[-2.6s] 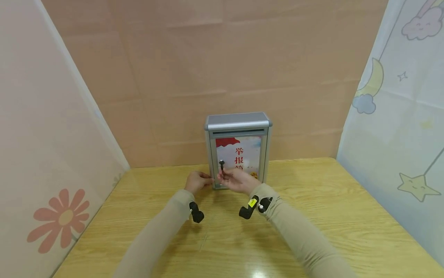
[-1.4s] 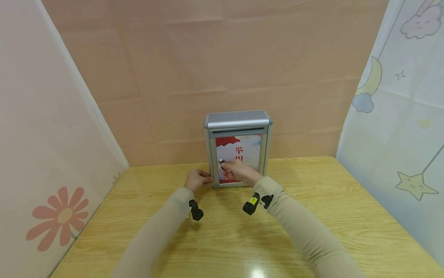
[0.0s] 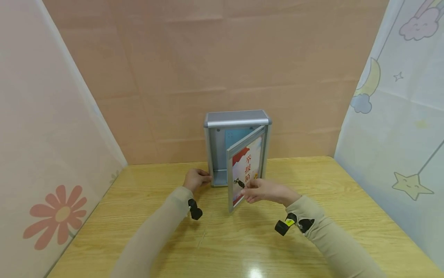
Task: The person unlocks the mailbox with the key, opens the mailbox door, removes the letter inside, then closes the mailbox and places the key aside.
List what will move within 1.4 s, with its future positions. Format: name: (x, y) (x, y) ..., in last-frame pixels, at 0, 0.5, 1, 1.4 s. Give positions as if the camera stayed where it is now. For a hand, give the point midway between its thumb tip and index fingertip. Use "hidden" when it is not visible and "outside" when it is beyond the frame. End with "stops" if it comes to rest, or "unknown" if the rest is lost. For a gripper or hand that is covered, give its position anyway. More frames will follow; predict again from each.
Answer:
right hand: (246, 195) (238, 204) (237, 204) (250, 209)

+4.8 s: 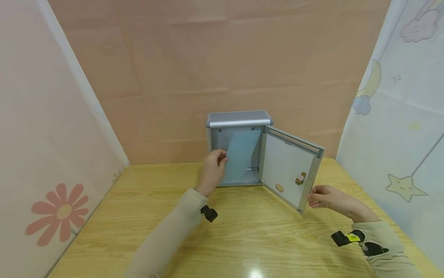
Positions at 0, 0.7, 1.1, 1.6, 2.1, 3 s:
light blue envelope: (239, 156) (163, 139) (190, 188) (193, 194) (196, 195) (196, 195)
left hand: (232, 158) (159, 145) (180, 180) (184, 190) (183, 191) (214, 168)

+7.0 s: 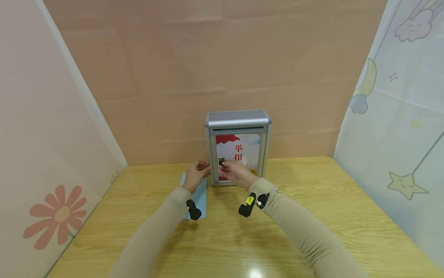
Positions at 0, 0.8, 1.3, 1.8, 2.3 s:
small black-headed key: (221, 162) (222, 162) (220, 165) (232, 190) (245, 196)
right hand: (224, 164) (224, 164) (222, 168) (237, 194) (251, 201)

